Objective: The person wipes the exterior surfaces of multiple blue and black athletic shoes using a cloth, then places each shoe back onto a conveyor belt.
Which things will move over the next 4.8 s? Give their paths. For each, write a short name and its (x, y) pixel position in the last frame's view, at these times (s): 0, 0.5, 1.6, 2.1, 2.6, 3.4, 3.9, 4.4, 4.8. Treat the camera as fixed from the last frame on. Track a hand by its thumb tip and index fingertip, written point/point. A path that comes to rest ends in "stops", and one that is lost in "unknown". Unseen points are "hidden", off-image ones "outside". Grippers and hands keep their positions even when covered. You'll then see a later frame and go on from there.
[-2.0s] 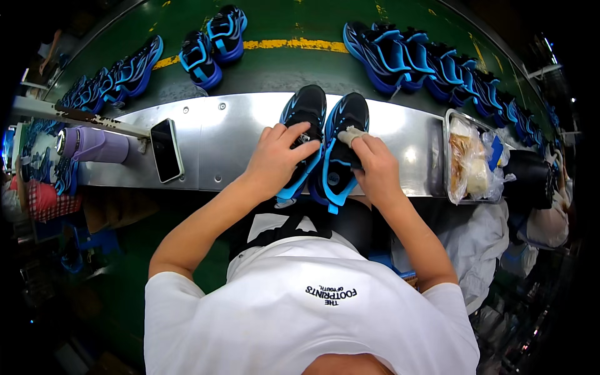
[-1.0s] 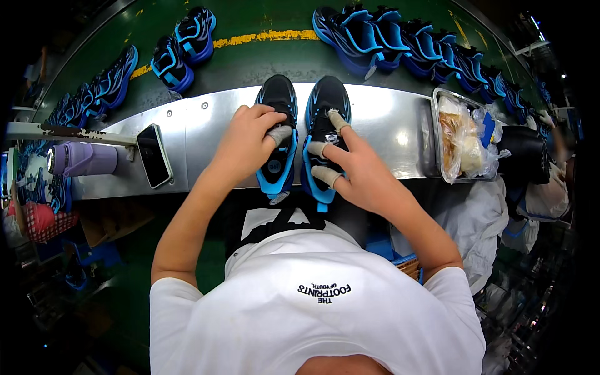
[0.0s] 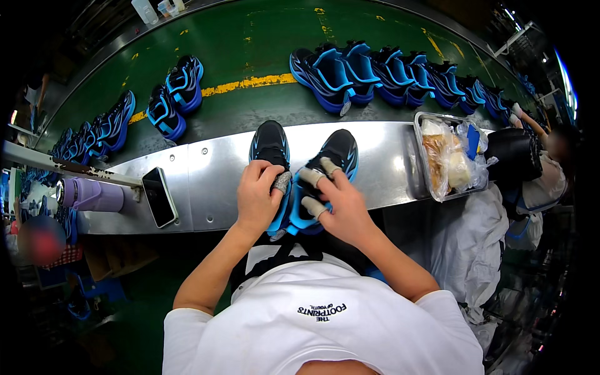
black and blue athletic shoe: (270, 175) (275, 174) (295, 170) (306, 163) stops
black and blue athletic shoe: (324, 180) (326, 179) (334, 169) (338, 167) (338, 167) (346, 169) stops
left hand: (279, 183)/(281, 171) (282, 181)/(286, 172) (298, 180)/(304, 160) (338, 192)/(345, 191) (344, 184)/(350, 179) (346, 188)/(349, 191) (347, 188)/(353, 191) (351, 188)/(357, 190) (351, 189)/(358, 189)
right hand: (309, 205)/(306, 176) (334, 175)/(334, 157) (337, 180)/(323, 164) (342, 176)/(326, 148) (351, 165)/(336, 139) (350, 176)/(338, 160) (348, 176)/(340, 157) (353, 182)/(340, 156) (350, 181)/(339, 157)

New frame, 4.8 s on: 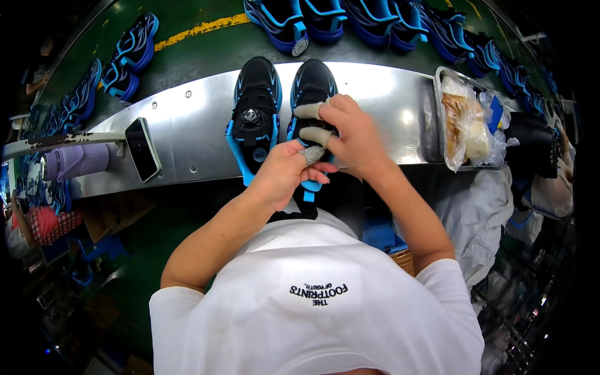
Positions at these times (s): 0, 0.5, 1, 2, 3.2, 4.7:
black and blue athletic shoe: (312, 122) (315, 122) (316, 120) (318, 124) (328, 121) (311, 124)
left hand: (317, 149)/(328, 149) (316, 150)/(327, 150) (319, 146)/(329, 149) (317, 132)/(305, 120) (330, 173)/(338, 169) (263, 133)/(270, 105)
right hand: (315, 140)/(300, 109) (319, 128)/(308, 96) (315, 138)/(304, 111) (307, 147)/(316, 95) (336, 124)/(330, 109) (285, 86)/(279, 78)

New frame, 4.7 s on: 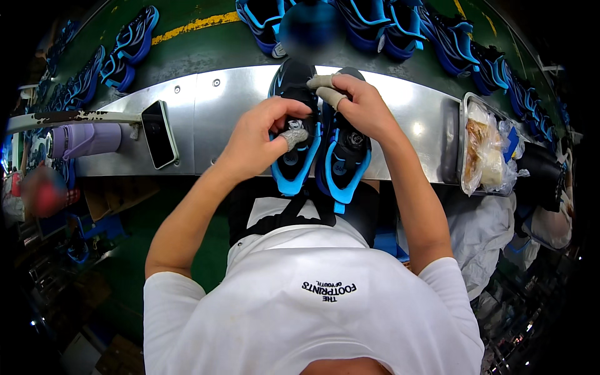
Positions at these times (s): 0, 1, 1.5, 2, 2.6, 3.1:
black and blue athletic shoe: (294, 127) (291, 125) (290, 118) (144, 54) (170, 25) (170, 25)
black and blue athletic shoe: (346, 139) (346, 139) (345, 136) (197, 46) (211, 12) (211, 12)
black and blue athletic shoe: (262, 22) (262, 22) (262, 22) (284, 3) (333, 69) (305, 116)
black and blue athletic shoe: (368, 27) (368, 27) (368, 27) outside (384, 78) (352, 140)
left hand: (294, 141)/(304, 112) (282, 140)/(303, 122) (328, 198)/(333, 175) (213, 93)/(188, 83) (301, 86)/(286, 40) (321, 113)/(333, 100)
right hand: (321, 92)/(314, 83) (312, 92)/(307, 82) (272, 32)/(284, 7) (295, 28)/(314, 13) (353, 107)/(366, 90) (372, 142)/(359, 105)

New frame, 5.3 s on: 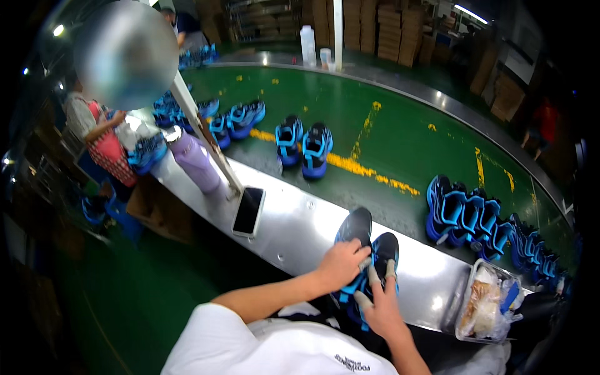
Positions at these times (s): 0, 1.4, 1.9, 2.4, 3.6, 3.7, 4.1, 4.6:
black and blue athletic shoe: (380, 277) (382, 287) (384, 287) (385, 288) (390, 288) stops
left hand: (361, 263)/(370, 251) (354, 269)/(368, 258) (358, 268)/(371, 256) (352, 264)/(369, 250) (375, 312)/(379, 313) (381, 312)/(384, 315) (384, 307)/(389, 307) (386, 305)/(389, 306)
right hand: (363, 294)/(372, 273) (378, 292)/(387, 271) (387, 298)/(388, 284) (381, 300)/(384, 281) (386, 299)/(387, 276) (387, 298)/(386, 276) (387, 299)/(389, 278) (392, 296)/(394, 277)

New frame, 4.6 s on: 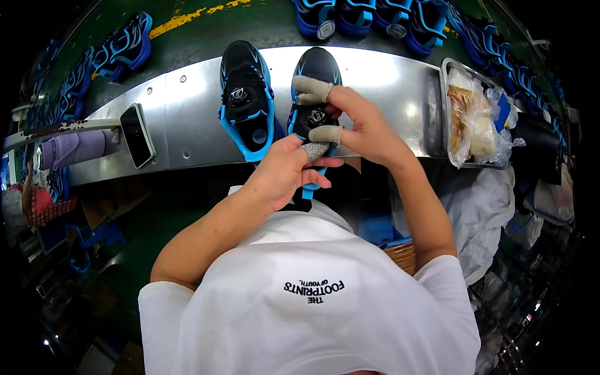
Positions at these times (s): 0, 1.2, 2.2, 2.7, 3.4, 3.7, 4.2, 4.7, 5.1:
black and blue athletic shoe: (314, 113) (315, 111) (316, 113) (314, 124) (313, 128) (313, 128) (313, 128) (313, 128) (320, 122)
left hand: (319, 142)/(327, 140) (311, 150)/(324, 144) (315, 148)/(327, 141) (252, 105)/(252, 83) (246, 113)/(258, 87) (248, 114)/(254, 87) (259, 121)/(260, 93) (246, 121)/(264, 93) (290, 191)/(315, 161)
right hand: (319, 128)/(306, 99) (321, 137)/(298, 114) (314, 137)/(300, 109) (322, 104)/(316, 84) (262, 54)/(254, 47) (256, 59)/(250, 54) (270, 62)/(263, 58) (282, 67)/(275, 63) (338, 78)/(328, 73)

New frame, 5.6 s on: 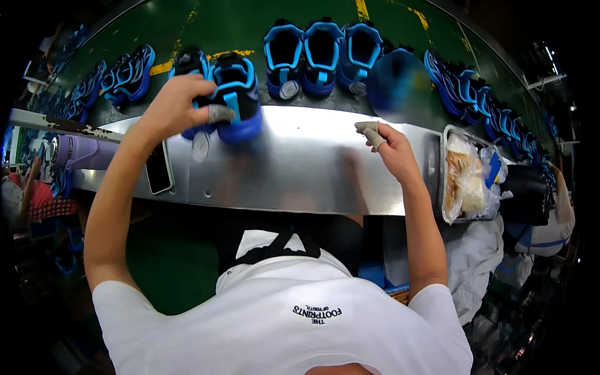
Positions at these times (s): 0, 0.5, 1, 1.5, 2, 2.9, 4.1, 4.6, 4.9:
black and blue athletic shoe: (192, 89) (166, 67) stops
black and blue athletic shoe: (236, 97) (203, 66) stops
black and blue athletic shoe: (283, 59) (276, 55) (273, 162) (276, 177) (275, 172) (272, 175) (277, 180) stops
black and blue athletic shoe: (321, 58) (313, 53) (319, 161) (318, 179) (318, 176) (316, 183) (322, 191) stops
left hand: (223, 119)/(214, 101) (285, 83)/(282, 72) (272, 229)/(270, 218) (270, 164)/(282, 138) (269, 186)/(287, 174) (282, 191)/(292, 161) (271, 181)/(286, 155) stops
right hand: (365, 131)/(357, 127) (317, 86)/(323, 71) (330, 234)/(328, 214) (335, 155)/(329, 131) (345, 191)/(328, 173) (314, 201)/(316, 168) (318, 178)/(315, 153) (320, 186)/(318, 163) (322, 185)/(315, 157)

